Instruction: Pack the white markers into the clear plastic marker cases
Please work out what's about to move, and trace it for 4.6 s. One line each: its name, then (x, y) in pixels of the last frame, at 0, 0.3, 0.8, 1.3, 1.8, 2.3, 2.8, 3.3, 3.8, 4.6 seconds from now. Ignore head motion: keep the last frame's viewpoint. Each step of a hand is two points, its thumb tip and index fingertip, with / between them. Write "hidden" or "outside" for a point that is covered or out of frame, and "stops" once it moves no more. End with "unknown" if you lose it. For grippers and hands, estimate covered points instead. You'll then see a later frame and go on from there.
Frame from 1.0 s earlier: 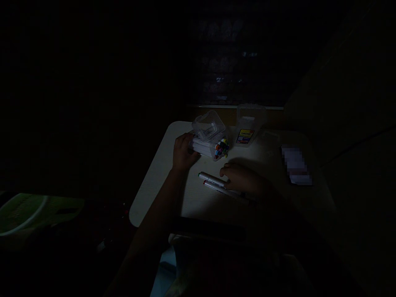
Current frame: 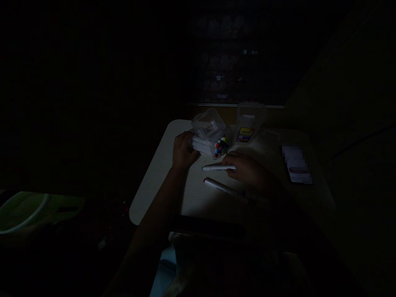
white marker with green cap: (220, 167) (231, 162) (240, 157) (240, 145) (238, 142) (233, 144) (224, 148) (214, 147) (211, 145) hidden
right hand: (229, 169)/(223, 169) (234, 163)/(227, 160) (240, 151)/(238, 142) (263, 133)/(260, 131) (263, 132)/(261, 130) (239, 146)/(239, 145) (240, 154)/(237, 151) (228, 155)/(225, 155) (229, 154)/(224, 156) (236, 175)/(233, 170)

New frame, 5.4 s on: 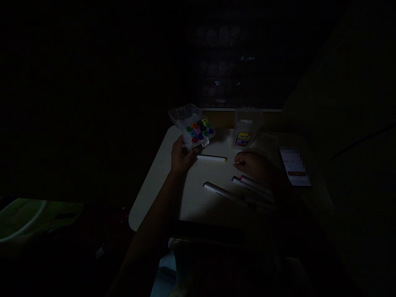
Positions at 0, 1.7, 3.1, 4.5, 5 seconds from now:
clear plastic case full of markers: (196, 134) (193, 126) stops
clear plastic marker case: (246, 130) hidden (229, 135) (230, 144) (231, 145)
white marker with yellow cap: (212, 158) (212, 158) (229, 168) hidden hidden
left hand: (198, 150)/(186, 136) (206, 157)/(206, 155) (227, 151)/(220, 132) (221, 155)/(214, 137) (221, 156)/(214, 138)

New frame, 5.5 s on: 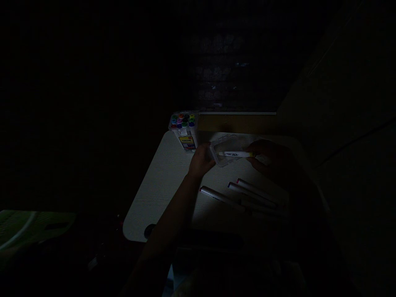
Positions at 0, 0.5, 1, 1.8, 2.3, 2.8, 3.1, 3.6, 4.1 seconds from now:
white marker with yellow cap: (239, 154) (229, 153) (228, 152) (229, 153) (228, 153) (227, 152) (228, 152) (229, 152) (231, 152)
white marker with purple cap: (246, 191) (246, 191) (241, 188) (239, 184) (250, 172) (245, 167) (241, 163) (233, 155) (225, 155)
right hand: (252, 157)/(244, 153) (250, 158)/(246, 159) (230, 190)/(227, 182) (234, 183)/(233, 182) (241, 172)/(238, 170) unknown

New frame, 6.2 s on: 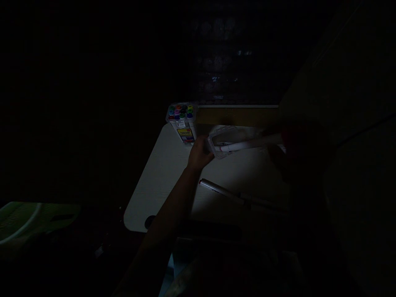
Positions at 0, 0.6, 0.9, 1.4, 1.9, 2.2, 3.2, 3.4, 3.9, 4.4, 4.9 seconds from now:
white marker with pink cap: (254, 144) (226, 152) (221, 151) (221, 151) (221, 151) (222, 150) (222, 151) (221, 151) hidden hidden hidden
white marker with red cap: (220, 190) (220, 190) (220, 190) (220, 190) (218, 190) (219, 190) (245, 158) (269, 141) (239, 147) (228, 155) (225, 155)
right hand: (263, 146)/(262, 136) (232, 156)/(230, 156) (233, 155)/(231, 153) (228, 166)/(227, 168) (211, 188)/(209, 185) (215, 190)/(207, 185) (252, 158)/(250, 140) (274, 144)/(272, 119) (246, 148)/(245, 134) (228, 159)/(221, 152) (229, 160)/(225, 157)

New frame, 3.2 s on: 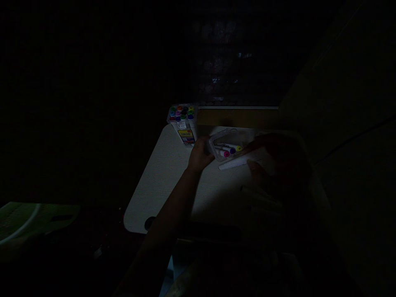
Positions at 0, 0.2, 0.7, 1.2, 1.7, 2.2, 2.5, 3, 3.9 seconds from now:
white marker with red cap: (246, 159) (270, 143) (240, 149) (228, 156) (225, 157) (225, 157) (220, 155) stops
white marker with dark blue cap: (259, 196) (259, 196) (259, 196) (259, 196) (259, 196) (259, 196) (259, 196) (259, 196) (248, 178)
right hand: (253, 160)/(250, 142) (275, 146)/(272, 121) (247, 150)/(246, 135) (229, 160)/(222, 154) (229, 161)/(226, 158) (230, 162)/(228, 159) (230, 160)/(227, 159) (244, 168)/(243, 163) (244, 176)/(239, 174)

